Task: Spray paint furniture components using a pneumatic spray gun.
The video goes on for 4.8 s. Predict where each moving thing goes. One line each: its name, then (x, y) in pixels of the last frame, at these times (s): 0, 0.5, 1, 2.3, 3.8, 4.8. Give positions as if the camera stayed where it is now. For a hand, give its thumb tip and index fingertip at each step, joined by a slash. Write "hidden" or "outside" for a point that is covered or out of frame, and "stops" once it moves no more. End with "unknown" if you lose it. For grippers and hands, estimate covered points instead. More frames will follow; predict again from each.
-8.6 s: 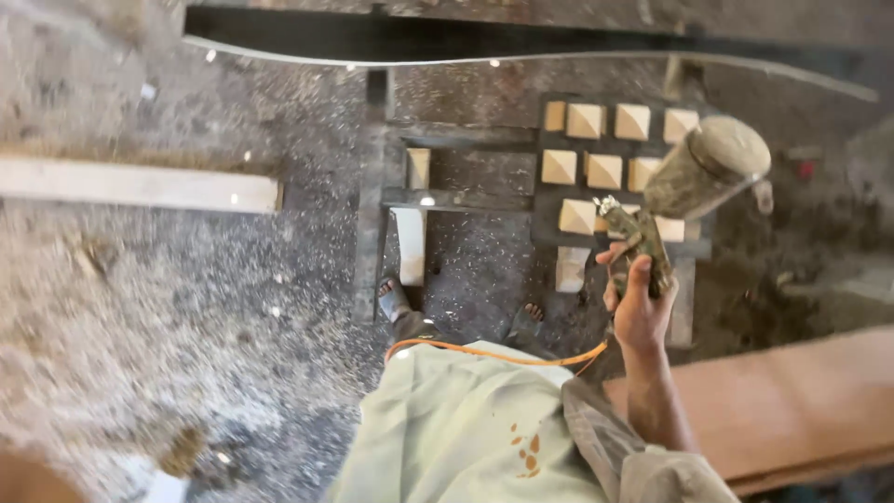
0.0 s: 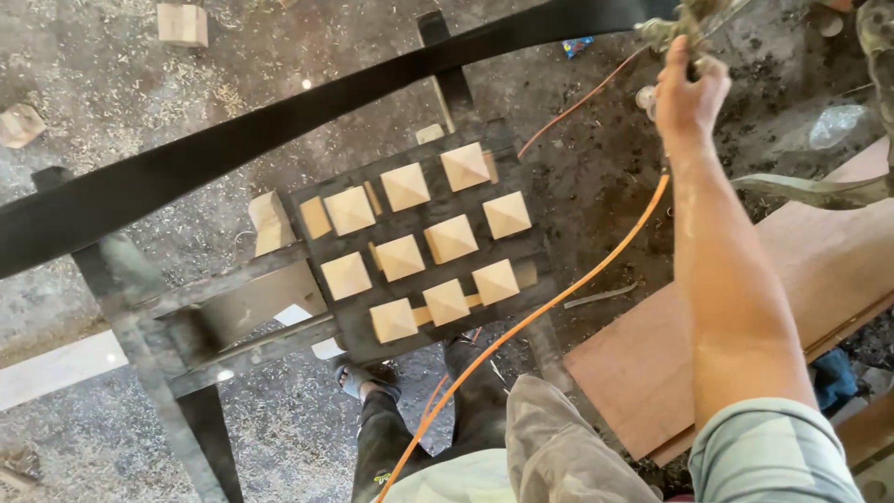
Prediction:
pneumatic spray gun with metal cup: (687, 25) (717, 52) (517, 225) (375, 307) (395, 352) (397, 384)
orange air hose: (514, 330) (529, 331) (388, 420) (300, 482) (283, 499) outside
right hand: (679, 38)/(676, 61) (708, 77)/(696, 97) (519, 260)/(507, 261) (363, 329)/(385, 349) (377, 385)/(395, 400) (378, 416)/(391, 423)

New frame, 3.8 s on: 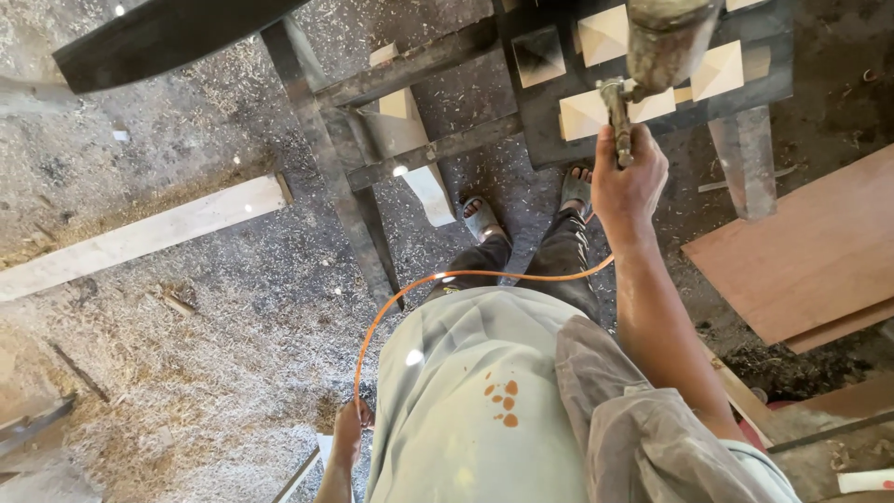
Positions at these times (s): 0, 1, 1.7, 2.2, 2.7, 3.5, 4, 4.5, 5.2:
pneumatic spray gun with metal cup: (631, 84) (625, 125) (672, 158) (618, 178) (694, 182) (770, 163) (685, 145) (802, 92) (719, 95)
orange air hose: (458, 274) (460, 278) (477, 276) (476, 274) (488, 278) (527, 284) (516, 270) (537, 260) (512, 266)
left hand: (358, 401)/(362, 417) (354, 396)/(359, 413) (350, 377)/(353, 396) (349, 372)/(350, 392) (351, 369)/(352, 386) (353, 355)/(353, 375) (354, 351)/(354, 370) (356, 354)/(358, 371) (357, 361)/(359, 381)
right hand: (602, 125)/(612, 152) (596, 162)/(604, 177) (641, 194)/(643, 212) (607, 221)/(612, 227) (659, 218)/(665, 233) (735, 197)/(734, 205) (672, 180)/(671, 189) (773, 124)/(771, 146) (693, 129)/(700, 151)

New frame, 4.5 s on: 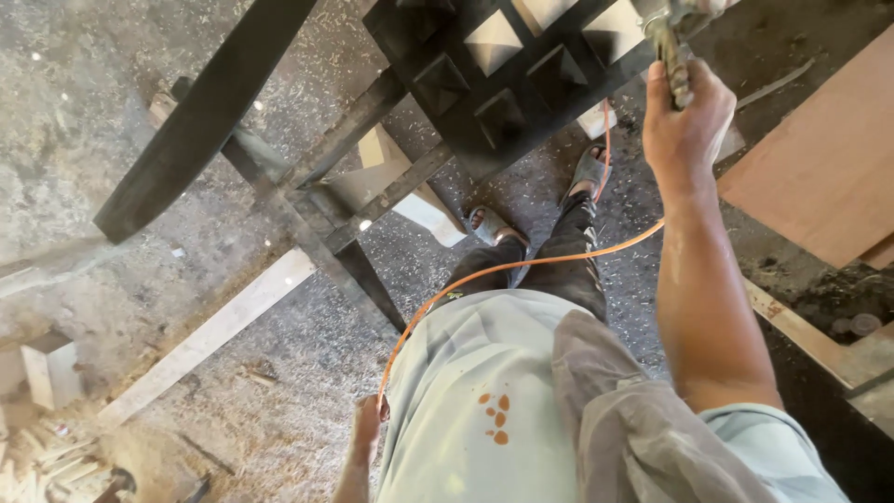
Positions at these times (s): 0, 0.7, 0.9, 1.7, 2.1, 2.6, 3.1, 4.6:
pneumatic spray gun with metal cup: (670, 28) (588, 63) (521, 106) outside outside (493, 6) outside (591, 144)
orange air hose: (496, 268) (478, 280) (464, 289) (527, 262) (520, 240) (479, 263) (510, 242) (496, 282)
left hand: (379, 395)/(384, 411) (384, 401)/(390, 419) (384, 407)/(392, 422) (396, 396)/(408, 409) (404, 389)/(412, 409) (401, 408)/(409, 426) (401, 397)/(412, 413) (388, 381)/(392, 399)
right hand: (656, 70)/(667, 90) (577, 104)/(596, 121) (523, 142)/(538, 154) outside outside (493, 30)/(510, 46) outside (595, 192)/(600, 191)

